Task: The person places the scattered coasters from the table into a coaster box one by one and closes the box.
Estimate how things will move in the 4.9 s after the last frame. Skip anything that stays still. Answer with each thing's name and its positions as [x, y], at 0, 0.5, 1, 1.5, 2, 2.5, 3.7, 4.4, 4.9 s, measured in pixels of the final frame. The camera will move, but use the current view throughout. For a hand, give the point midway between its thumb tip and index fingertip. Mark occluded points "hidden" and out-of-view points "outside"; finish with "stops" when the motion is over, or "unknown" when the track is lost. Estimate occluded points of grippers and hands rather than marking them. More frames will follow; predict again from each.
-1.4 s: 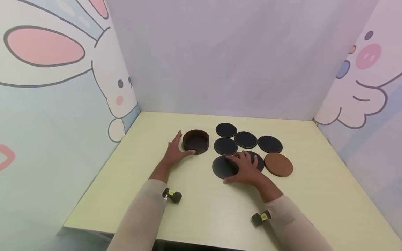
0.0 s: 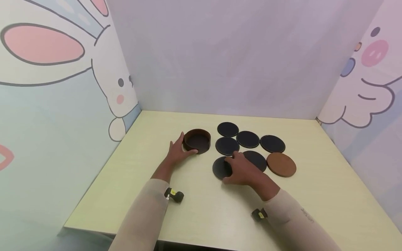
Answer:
black round coaster: [225, 168] [224, 169] [220, 161] [216, 151] [207, 141] [199, 135] [196, 137] [196, 140] [198, 143]
right hand: [225, 172] [223, 173] [220, 164] [215, 153] [208, 142] [199, 136] [197, 138] [197, 138] [206, 134]

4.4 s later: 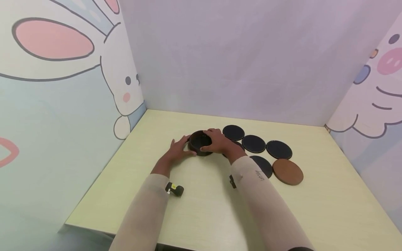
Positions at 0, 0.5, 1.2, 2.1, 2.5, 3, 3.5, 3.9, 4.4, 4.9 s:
right hand: [202, 140] [211, 136] [223, 143] [226, 150] stops

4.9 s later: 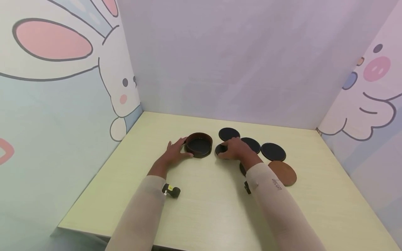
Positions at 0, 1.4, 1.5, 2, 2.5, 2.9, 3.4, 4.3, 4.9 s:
black round coaster: [226, 150] [216, 139] [215, 139] [205, 138] [198, 140] [197, 141] [198, 145] stops
right hand: [221, 150] [212, 138] [211, 138] [201, 139] [196, 141] [194, 142] [198, 138] [217, 129] [222, 132]

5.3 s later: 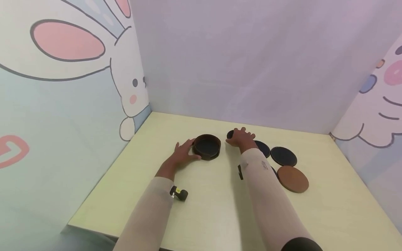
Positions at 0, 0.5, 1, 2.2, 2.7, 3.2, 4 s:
black round coaster: [237, 137] [237, 137] [237, 137] [233, 136] [233, 135] [233, 137] [228, 138]

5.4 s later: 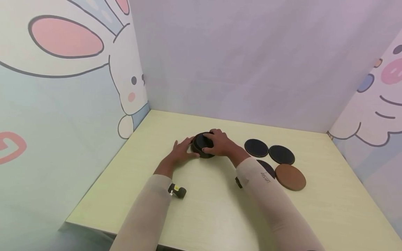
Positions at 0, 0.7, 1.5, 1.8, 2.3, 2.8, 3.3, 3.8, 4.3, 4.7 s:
right hand: [204, 142] [201, 142] [205, 141] [210, 142] [221, 142] [238, 146] [247, 156] [253, 164] [254, 170] [254, 173]

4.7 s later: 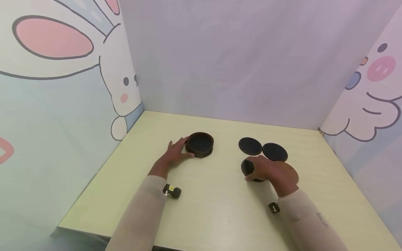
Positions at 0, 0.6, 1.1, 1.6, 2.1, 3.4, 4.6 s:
black round coaster: [254, 169] [255, 169] [253, 169] [251, 167] [245, 161] [224, 147] [204, 141]
right hand: [248, 171] [249, 171] [247, 170] [247, 168] [241, 159] [221, 148] [201, 142]

